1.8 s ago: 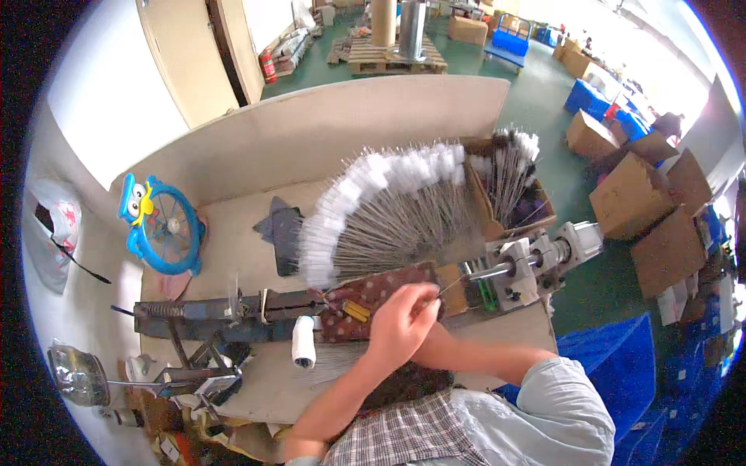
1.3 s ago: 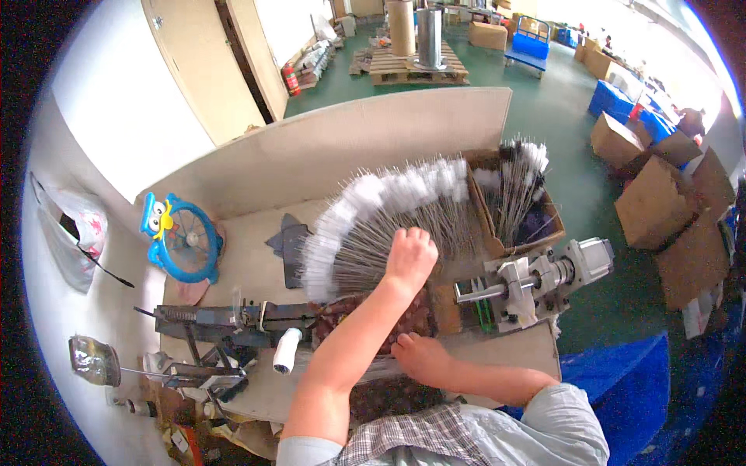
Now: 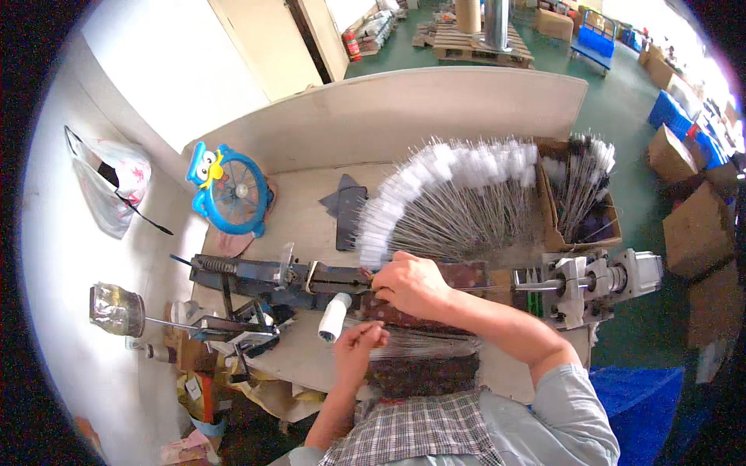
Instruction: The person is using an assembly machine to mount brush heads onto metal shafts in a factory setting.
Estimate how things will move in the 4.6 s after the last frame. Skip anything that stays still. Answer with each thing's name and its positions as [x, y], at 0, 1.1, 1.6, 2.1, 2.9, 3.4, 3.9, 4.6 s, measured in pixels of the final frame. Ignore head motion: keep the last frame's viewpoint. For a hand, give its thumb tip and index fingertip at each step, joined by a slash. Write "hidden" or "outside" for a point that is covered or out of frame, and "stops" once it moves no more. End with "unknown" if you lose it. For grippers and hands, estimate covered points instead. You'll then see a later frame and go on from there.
white lever handle: [335, 316] [377, 316] stops
small yellow hand tool: hidden hidden [410, 318] [426, 286] [392, 276] [400, 283] hidden hidden
tuft of white bristles: hidden hidden hidden [398, 302] [386, 283] [378, 286] [380, 285] [373, 286]
left hand: [376, 329]/[381, 325] [389, 321]/[379, 317] [279, 331]/[286, 333] [399, 312]/[407, 313] [383, 291]/[391, 294] [363, 288]/[391, 286] [383, 292]/[387, 289] [388, 292]/[387, 292]
right hand: [380, 294]/[382, 289] [403, 309]/[398, 297] [414, 318]/[407, 306] [440, 286]/[439, 273] [404, 278]/[406, 269] [401, 291]/[405, 280] [396, 299]/[390, 284] [402, 300]/[394, 284]

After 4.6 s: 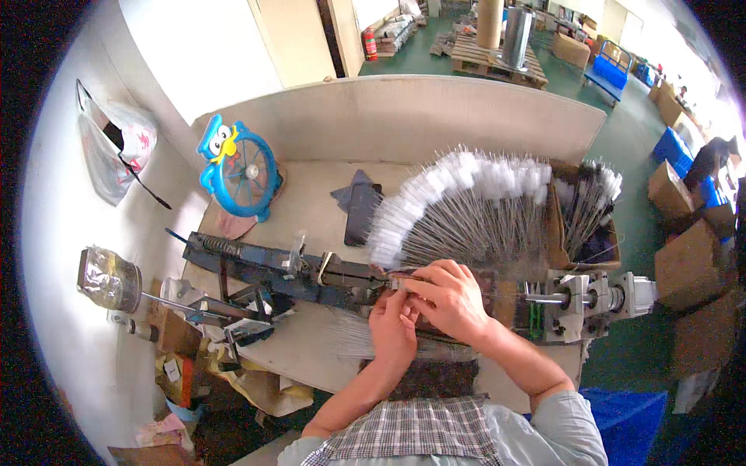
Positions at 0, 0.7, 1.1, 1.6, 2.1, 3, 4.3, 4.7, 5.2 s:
tuft of white bristles: [396, 283] [403, 285] [401, 284] [402, 282] [407, 284] [430, 289] stops
left hand: [400, 292]/[399, 292] [395, 292]/[400, 293] [397, 289]/[400, 291] [394, 290]/[395, 291] [394, 289]/[401, 285] [257, 339]/[268, 339] outside outside outside
right hand: [416, 300]/[410, 284] [415, 298]/[413, 277] [414, 301]/[411, 284] [411, 296]/[408, 277] [428, 298]/[426, 283] [650, 435]/outside [616, 370]/[581, 404] [580, 340]/[555, 376] [482, 339]/[477, 350]

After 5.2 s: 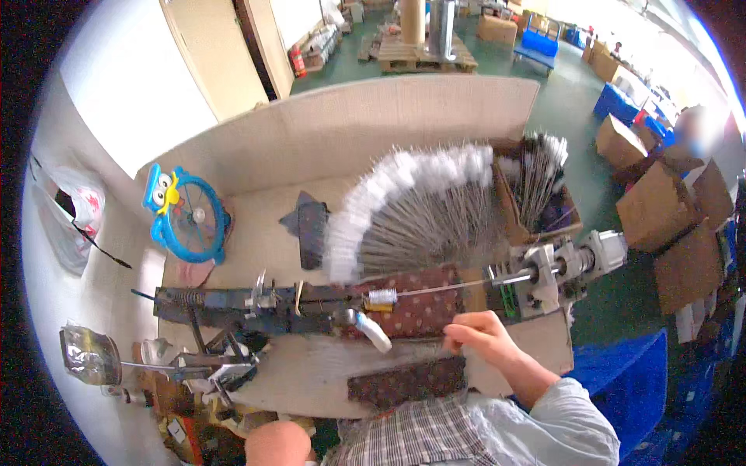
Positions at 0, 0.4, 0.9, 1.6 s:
wire brush shaft: [427, 290] [427, 290] [427, 290] [392, 247]
left hand: outside [352, 344]/[346, 336] [331, 343]/[362, 345] [429, 265]/[429, 261]
right hand: [457, 333]/[456, 344] [434, 343]/[434, 338] [447, 344]/[437, 339] [453, 345]/[445, 340]

